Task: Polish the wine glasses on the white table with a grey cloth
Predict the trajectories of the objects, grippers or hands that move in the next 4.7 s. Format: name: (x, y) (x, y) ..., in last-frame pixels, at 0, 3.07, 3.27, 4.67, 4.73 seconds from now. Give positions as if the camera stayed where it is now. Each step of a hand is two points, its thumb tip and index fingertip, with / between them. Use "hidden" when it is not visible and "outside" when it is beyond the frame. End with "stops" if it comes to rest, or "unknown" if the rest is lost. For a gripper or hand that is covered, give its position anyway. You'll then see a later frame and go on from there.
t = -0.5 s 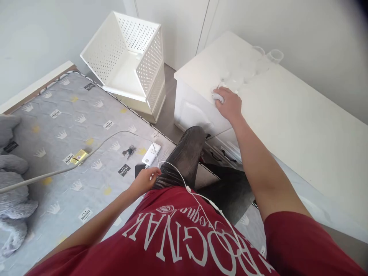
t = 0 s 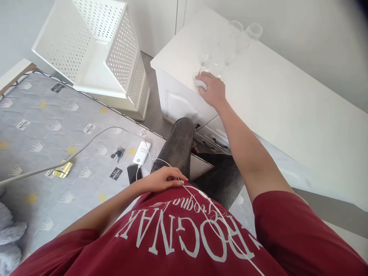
grey cloth: (200, 84) (199, 83) (199, 83) (214, 83) (226, 83)
right hand: (197, 87)/(195, 80) (201, 87)/(195, 77) (201, 87)/(194, 78) (214, 88)/(210, 78) (225, 88)/(221, 78)

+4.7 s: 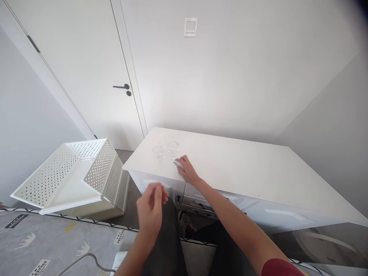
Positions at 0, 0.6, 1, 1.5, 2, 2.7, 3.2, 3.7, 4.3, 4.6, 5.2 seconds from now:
grey cloth: (178, 164) (215, 158) (217, 159) (220, 159) (223, 145) (217, 143) (217, 143) (214, 143) (214, 144) (219, 146) (220, 148)
clear wine glass: (173, 149) (173, 149) (188, 147) (213, 145) (211, 141) (211, 140) hidden hidden (210, 141) (214, 142) (216, 144)
left hand: (159, 190)/(164, 194) (179, 150)/(170, 149) (181, 142)/(184, 142) (211, 139)/(212, 139) (212, 137)/(211, 137) (214, 139)/(213, 137) unknown
right hand: (179, 167)/(174, 162) (218, 158)/(220, 159) (218, 158)/(217, 154) (223, 156)/(222, 153) (225, 145)/(227, 144) (218, 145)/(221, 145) (221, 145)/(223, 144) (216, 146)/(218, 146) (215, 147)/(215, 140) (224, 143)/(220, 139) (226, 142)/(221, 137)

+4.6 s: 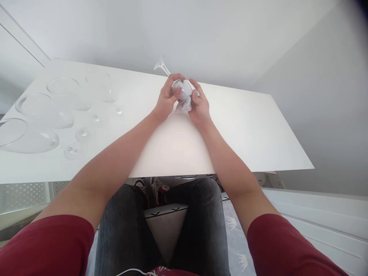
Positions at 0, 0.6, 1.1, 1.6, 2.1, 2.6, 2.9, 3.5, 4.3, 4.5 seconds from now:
grey cloth: (185, 94) (187, 98) (177, 89) (180, 92) (184, 91) (185, 94) (197, 89) (198, 97) (201, 85) (194, 90)
clear wine glass: (177, 87) (181, 91) (174, 84) (173, 87) (177, 87) (178, 84) (192, 81) (192, 100) (191, 90) (187, 89)
left hand: (183, 87)/(184, 82) (186, 92)/(187, 85) (180, 85)/(179, 78) (181, 85)/(179, 81) (182, 87)/(181, 81) (183, 88)/(181, 80) (176, 82)/(177, 87) (190, 99)/(193, 106) (188, 97)/(189, 99) (187, 96)/(188, 99)
right hand: (193, 88)/(188, 80) (198, 86)/(190, 77) (182, 93)/(180, 77) (181, 93)/(177, 81) (182, 96)/(184, 81) (189, 92)/(184, 80) (198, 86)/(200, 72) (208, 84)/(199, 80) (199, 86)/(199, 81) (194, 89)/(195, 85)

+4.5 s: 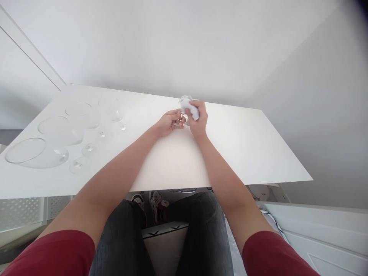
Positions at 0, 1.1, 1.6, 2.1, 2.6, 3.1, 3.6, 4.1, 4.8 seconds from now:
left hand: (184, 113)/(186, 116) (183, 108)/(186, 115) (181, 102)/(185, 119) (182, 104)/(185, 120) (180, 102)/(183, 120) (187, 110)/(186, 119) (185, 109)/(180, 122) (187, 110)/(179, 125) (184, 105)/(184, 115)
right hand: (190, 108)/(191, 104) (196, 105)/(198, 107) (188, 109)/(191, 111) (189, 108)/(191, 111) (196, 103)/(192, 109) (204, 100)/(191, 105) (203, 100)/(187, 104) (202, 99)/(185, 101) (184, 107)/(184, 105)

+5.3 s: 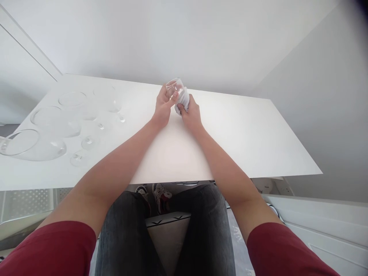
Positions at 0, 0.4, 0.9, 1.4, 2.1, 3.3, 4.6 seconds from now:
grey cloth: (183, 100) (180, 102) (180, 103) (182, 103) (183, 110) (187, 110) (189, 102)
clear wine glass: (176, 91) (174, 91) (174, 92) (175, 93) (176, 94) (184, 98) (168, 84)
right hand: (175, 102)/(181, 103) (172, 103)/(180, 103) (173, 101)/(179, 103) (172, 103)/(180, 104) (178, 98)/(178, 108) (187, 94)/(181, 106) (198, 85)/(186, 94)

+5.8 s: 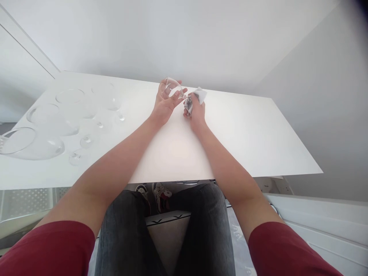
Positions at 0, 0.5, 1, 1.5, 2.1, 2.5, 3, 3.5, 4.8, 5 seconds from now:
grey cloth: (196, 99) (198, 97) (197, 97) (194, 98) (197, 96) (196, 96) (197, 97) (175, 112) (209, 106) (210, 105)
clear wine glass: (175, 90) (175, 89) (176, 89) (172, 90) (175, 90) (173, 88) (173, 88) (175, 90) (229, 99) (231, 98)
left hand: (180, 90)/(176, 85) (181, 91)/(177, 85) (180, 90)/(176, 85) (177, 88)/(175, 85) (181, 93)/(179, 85) (174, 84)/(176, 83) (174, 83)/(177, 81) unknown
right hand: (192, 89)/(191, 96) (193, 90)/(192, 98) (193, 90)/(192, 98) (192, 89)/(190, 99) (195, 87)/(191, 95) (191, 88)/(190, 96) (190, 90)/(189, 98) (172, 115)/(168, 110) (208, 112)/(211, 110) (208, 112)/(212, 109)

